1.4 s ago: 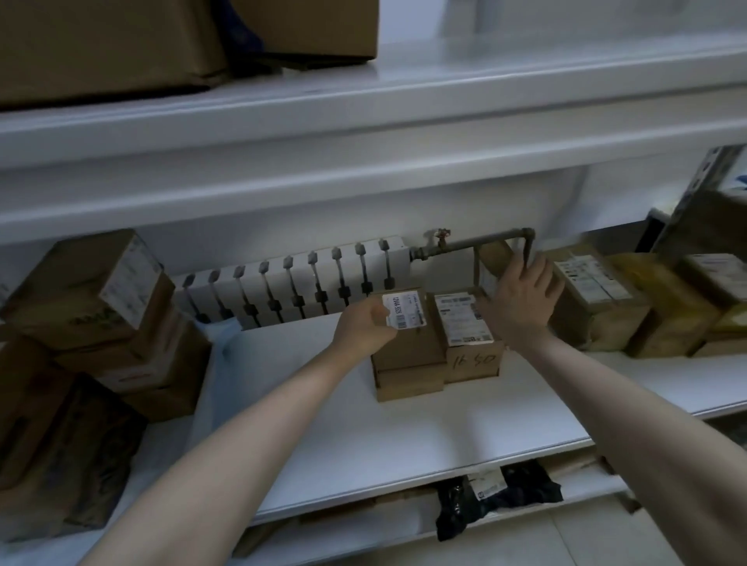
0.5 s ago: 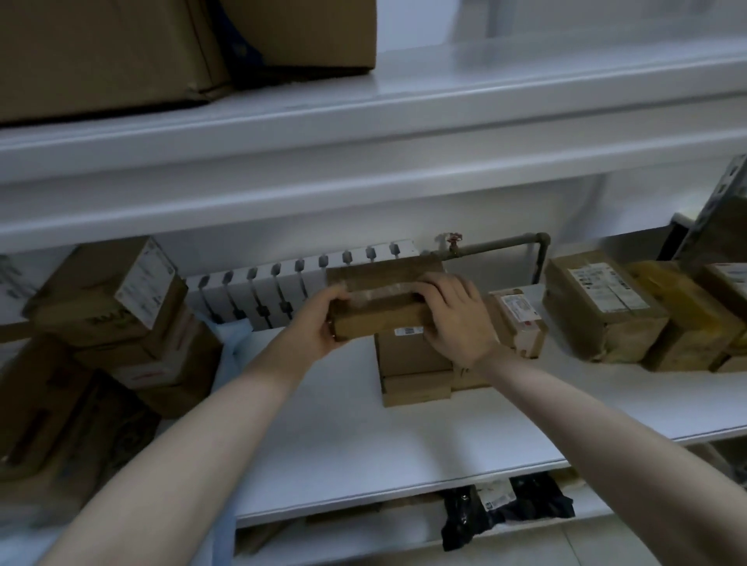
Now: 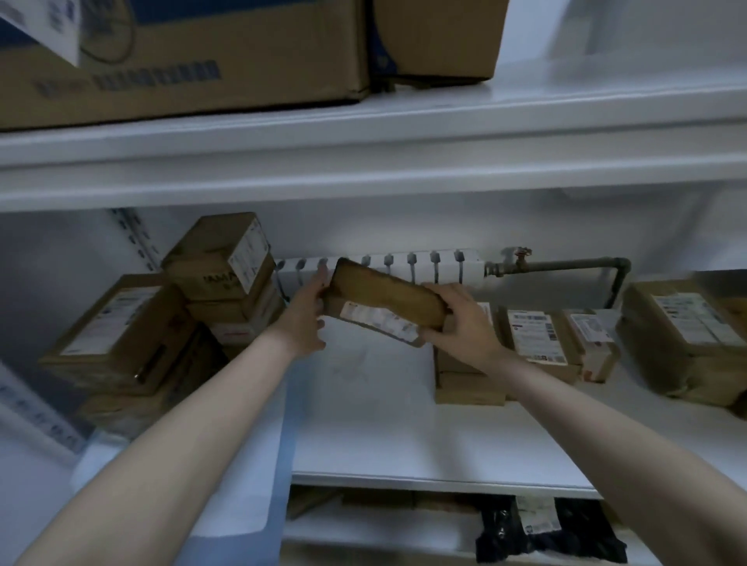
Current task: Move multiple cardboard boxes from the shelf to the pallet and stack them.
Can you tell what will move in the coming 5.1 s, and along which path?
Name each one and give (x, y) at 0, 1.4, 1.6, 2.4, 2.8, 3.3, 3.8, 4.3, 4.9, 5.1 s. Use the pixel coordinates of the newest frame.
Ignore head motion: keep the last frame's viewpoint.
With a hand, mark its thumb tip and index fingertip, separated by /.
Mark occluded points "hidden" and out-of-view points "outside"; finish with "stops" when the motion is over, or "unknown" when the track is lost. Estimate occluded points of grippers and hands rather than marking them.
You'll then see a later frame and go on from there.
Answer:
small oblong cardboard box with white label: (383, 303) (118, 258) (114, 288) (206, 228) (201, 232) (202, 225) stops
cardboard box with shipping label and handwriting: (538, 343) (538, 343) (538, 343) (538, 343) (538, 343) (538, 343) (538, 343) (535, 338) (475, 287) (453, 296)
left hand: (335, 264)/(338, 287) (32, 228)/(68, 252) (62, 264)/(76, 275) (113, 232)/(119, 242) (133, 238)/(139, 239) (277, 273)/(281, 275) (418, 313)/(420, 314) (456, 323)/(459, 319) (436, 268)/(447, 293) (409, 267)/(401, 288)
right hand: (417, 328)/(421, 287) (77, 261)/(113, 269) (60, 295)/(106, 306) (174, 205)/(208, 213) (184, 202)/(231, 240) (345, 291)/(348, 300) (484, 340)/(548, 316) (507, 328)/(568, 308) (511, 279)/(508, 290) (499, 280)/(479, 299)

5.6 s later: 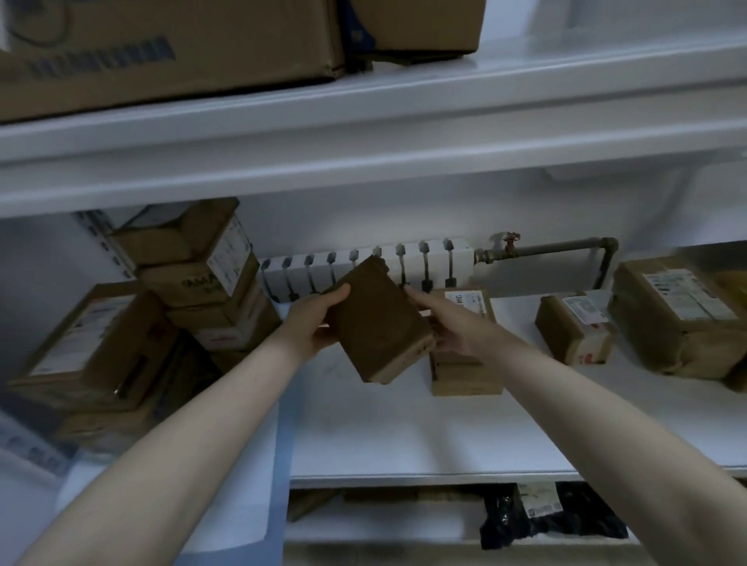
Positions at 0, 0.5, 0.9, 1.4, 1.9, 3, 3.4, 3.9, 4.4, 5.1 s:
cardboard box with shipping label and handwriting: (379, 321) (304, 362) (222, 389) (210, 400) (200, 399) (191, 413) (201, 410) (220, 411) (208, 401) (205, 410)
left hand: (356, 290)/(352, 293) (256, 297)/(261, 332) (219, 377)/(177, 361) (229, 440)/(146, 397) (197, 440)/(170, 400) (200, 458)/(181, 428) (218, 428)/(161, 414) (236, 431)/(162, 396) (223, 413)/(170, 398) (265, 401)/(268, 376)
right hand: (400, 292)/(399, 311) (322, 369)/(332, 305) (262, 431)/(237, 329) (254, 394)/(247, 396) (235, 398)/(238, 393) (226, 428)/(228, 430) (267, 421)/(278, 418) (272, 427)/(277, 432) (280, 436)/(289, 433) (322, 401)/(326, 416)

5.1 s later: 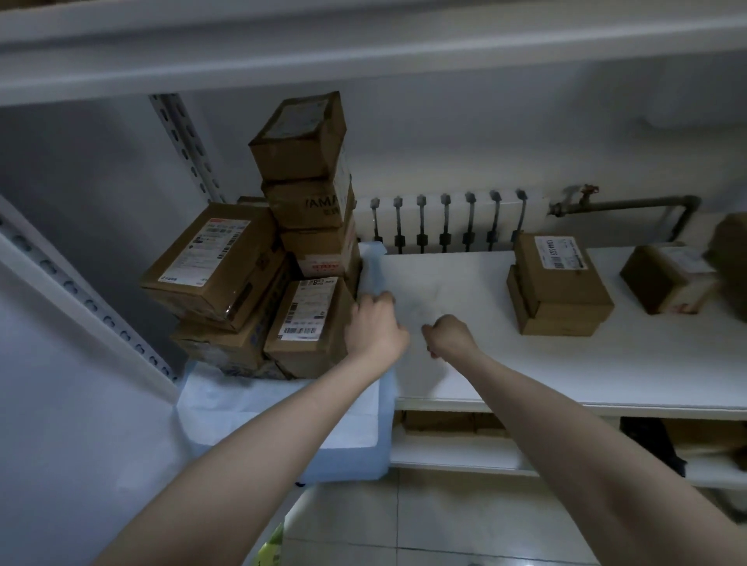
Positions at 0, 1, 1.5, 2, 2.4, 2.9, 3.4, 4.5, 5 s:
flat cardboard box with 12V4A label: (563, 277) (563, 236) (523, 255) (431, 323) (327, 277) (199, 248) (207, 226) (225, 239) (212, 241)
left hand: (392, 320)/(389, 298) (515, 269)/(503, 266) (478, 218)/(454, 227) (410, 256)/(389, 257) (279, 221)/(290, 246) (113, 257)/(124, 259) (142, 231)/(148, 232) (210, 254)/(155, 256) (287, 230)/(289, 214)
right hand: (427, 329)/(430, 343) (561, 247)/(574, 245) (593, 248)/(536, 276) (453, 323)/(443, 309) (371, 311)/(376, 279) (272, 272)/(249, 219) (343, 273)/(331, 270) (269, 305)/(264, 297) (323, 299)/(317, 301)

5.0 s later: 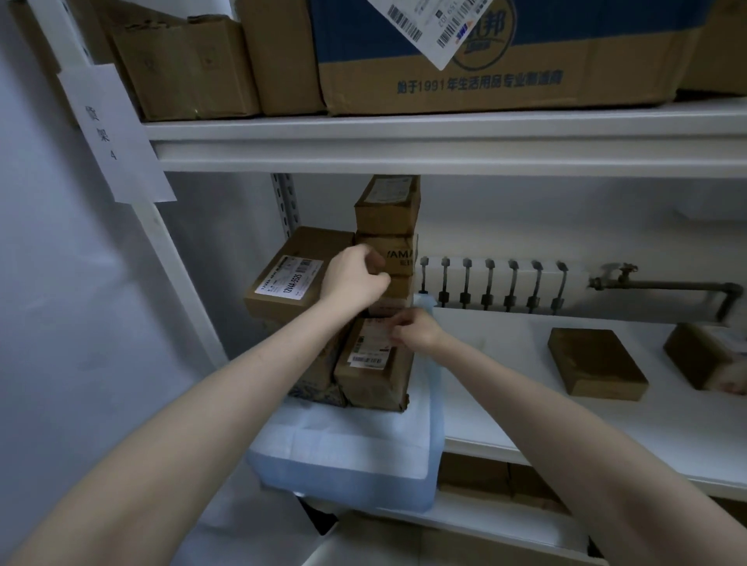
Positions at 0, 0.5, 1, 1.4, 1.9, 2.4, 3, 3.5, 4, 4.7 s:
flat cardboard box with 12V4A label: (299, 275) (299, 275) (299, 275) (299, 275) (299, 275) (299, 275) (299, 275) (316, 286) (336, 289) (409, 346)
small cardboard box with red-printed tape: (708, 356) (708, 356) (704, 345) (690, 352) (598, 315) (532, 326) (426, 273) (269, 242) (265, 262) (311, 219)
left hand: (383, 272)/(383, 260) (534, 333)/(529, 321) (617, 338)/(607, 331) (623, 327)/(613, 324) (598, 320)/(581, 297) (554, 301)/(539, 303) (412, 245)/(400, 262) (261, 239)/(267, 248) (249, 250)/(258, 255) (306, 193)/(302, 211)
right hand: (392, 333)/(386, 335) (546, 356)/(545, 359) (699, 348)/(744, 329) (699, 346)/(739, 335) (669, 291)/(657, 302) (590, 292)/(572, 303) (447, 278)/(439, 270) (345, 280)/(353, 293) (322, 297)/(335, 295) (449, 321)/(436, 320)

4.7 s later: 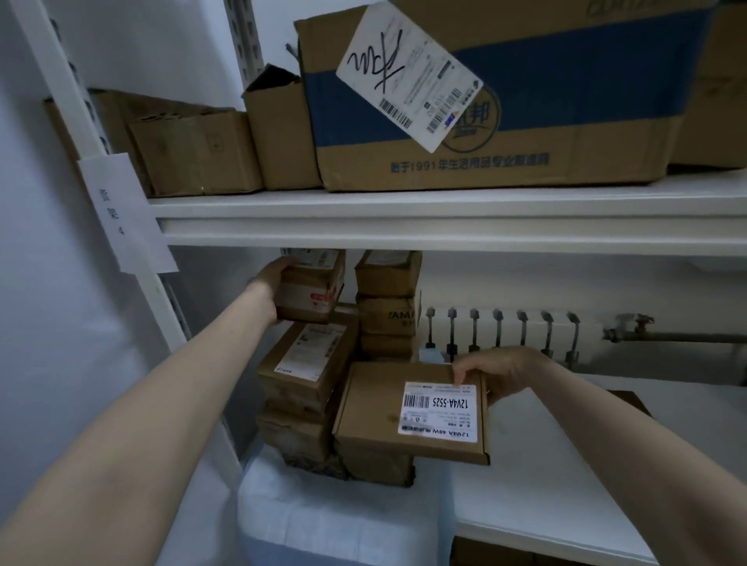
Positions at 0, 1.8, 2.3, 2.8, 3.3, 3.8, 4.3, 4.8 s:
flat cardboard box with 12V4A label: (413, 411) hidden hidden (433, 406) (378, 358) (308, 325) (312, 336) (317, 341)
small cardboard box with red-printed tape: (310, 284) hidden hidden (337, 293) (336, 287) stops

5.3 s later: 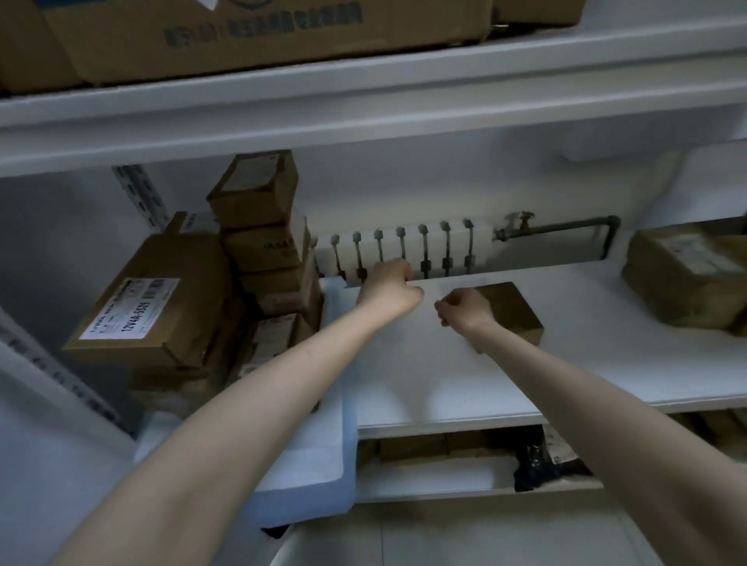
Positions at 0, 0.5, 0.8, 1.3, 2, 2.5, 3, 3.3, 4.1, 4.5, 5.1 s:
small oblong cardboard box with white label: (253, 188) (253, 188) (253, 188) (253, 188) (253, 188) (253, 188) (253, 188) (253, 188) (253, 188) (263, 201) (282, 290)
plain flat brown cardboard box: (508, 314) (499, 317) (488, 315) (452, 290) (311, 319) (309, 344) (278, 341) (275, 339) (264, 350) stops
left hand: (415, 286)/(411, 273) (486, 324)/(475, 322) (484, 318)/(470, 320) (458, 314)/(454, 272) (301, 315)/(306, 321) (280, 362)/(277, 375) (260, 364)/(256, 366) (261, 367)/(252, 365) (254, 302)/(251, 299) (233, 243)/(234, 242) (180, 249)/(178, 237)
right hand: (437, 301)/(439, 310) (523, 318)/(532, 324) (505, 313)/(516, 314) (468, 275)/(465, 283) (346, 306)/(348, 314) (334, 316)/(341, 321) (298, 302)/(316, 312) (297, 308)/(308, 310) (300, 231)/(306, 242) (254, 178)/(276, 201) (315, 317)/(305, 314)

